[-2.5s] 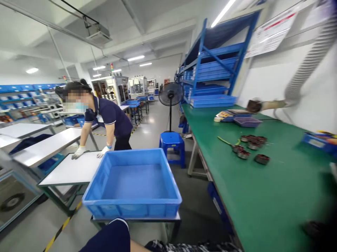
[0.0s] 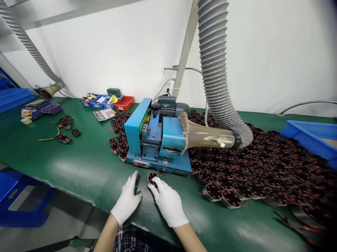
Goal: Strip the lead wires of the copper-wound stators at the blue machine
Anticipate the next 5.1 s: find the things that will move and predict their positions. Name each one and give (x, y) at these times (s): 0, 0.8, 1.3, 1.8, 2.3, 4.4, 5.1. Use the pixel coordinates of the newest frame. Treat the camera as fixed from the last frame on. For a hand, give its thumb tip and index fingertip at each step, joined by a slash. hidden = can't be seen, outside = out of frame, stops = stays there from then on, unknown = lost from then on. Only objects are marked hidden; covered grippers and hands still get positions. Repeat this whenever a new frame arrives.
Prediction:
copper-wound stator: (152, 179) outside (191, 197) (179, 160) (180, 163) (180, 158) (177, 158)
left hand: (138, 193)/(137, 171) outside/(178, 205) (177, 190)/(174, 174) (176, 164)/(172, 153) (176, 171)/(171, 160) (181, 162)/(173, 154) unknown
right hand: (152, 185)/(152, 182) (176, 209)/(178, 217) (179, 190)/(177, 177) (176, 156)/(170, 155) (176, 163)/(170, 160) (176, 157)/(171, 154) (173, 157)/(169, 154)

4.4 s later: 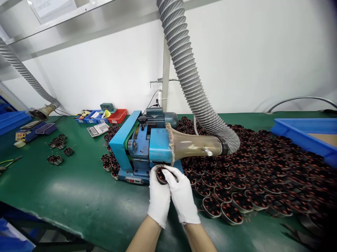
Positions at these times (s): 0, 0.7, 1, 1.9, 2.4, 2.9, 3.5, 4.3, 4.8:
copper-wound stator: (162, 175) (158, 174) (160, 189) (169, 225) (161, 181) (160, 189) (128, 202) (43, 149) (43, 149)
copper-wound stator: (107, 166) (107, 166) (107, 166) (107, 166) (107, 166) (107, 166) (107, 166) (102, 168) (130, 215)
right hand: (164, 171)/(161, 168) (162, 171)/(159, 168) (163, 184)/(160, 179) (198, 186)/(194, 179) (162, 175)/(159, 170) (162, 182)/(159, 179) (154, 213)/(149, 211) unknown

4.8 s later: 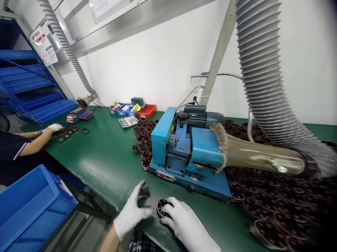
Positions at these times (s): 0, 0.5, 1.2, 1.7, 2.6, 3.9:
copper-wound stator: (163, 208) (196, 224) (217, 211) (207, 181) (209, 180) (209, 185)
left hand: (152, 214)/(148, 184) (201, 238)/(194, 204) (215, 212)/(211, 193) (210, 184)/(202, 171) (215, 187)/(205, 174) (213, 186)/(202, 174)
right hand: (165, 217)/(161, 214) (214, 207)/(200, 197) (221, 207)/(218, 197) (208, 174)/(202, 173) (211, 177)/(203, 176) (205, 180)/(202, 173)

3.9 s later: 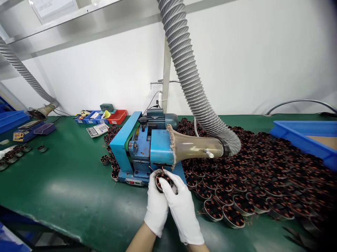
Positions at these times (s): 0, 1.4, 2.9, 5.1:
copper-wound stator: (163, 182) (154, 237) (160, 174) (74, 224)
right hand: (161, 178)/(161, 171) (186, 212)/(171, 206) (165, 172)/(161, 170) unknown

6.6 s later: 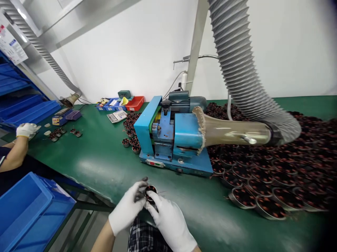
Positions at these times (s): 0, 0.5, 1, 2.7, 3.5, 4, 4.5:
copper-wound stator: (151, 195) (167, 202) (190, 218) (184, 201) (208, 227) (189, 177) (187, 164)
left hand: (144, 200)/(147, 185) (178, 219)/(172, 190) (192, 220)/(191, 202) (202, 222)/(185, 181) (219, 246)/(215, 207) (190, 177)/(187, 165) (192, 167)/(187, 156)
right hand: (150, 204)/(148, 196) (184, 203)/(175, 187) (220, 179)/(212, 174) (206, 212)/(204, 199) (262, 192)/(252, 186) (190, 173)/(190, 166) (191, 158)/(184, 156)

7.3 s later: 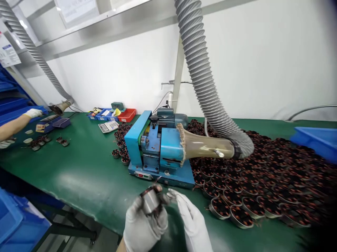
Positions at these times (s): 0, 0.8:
copper-wound stator: (152, 200) (82, 168)
left hand: (138, 194)/(156, 191) (88, 171)/(78, 169)

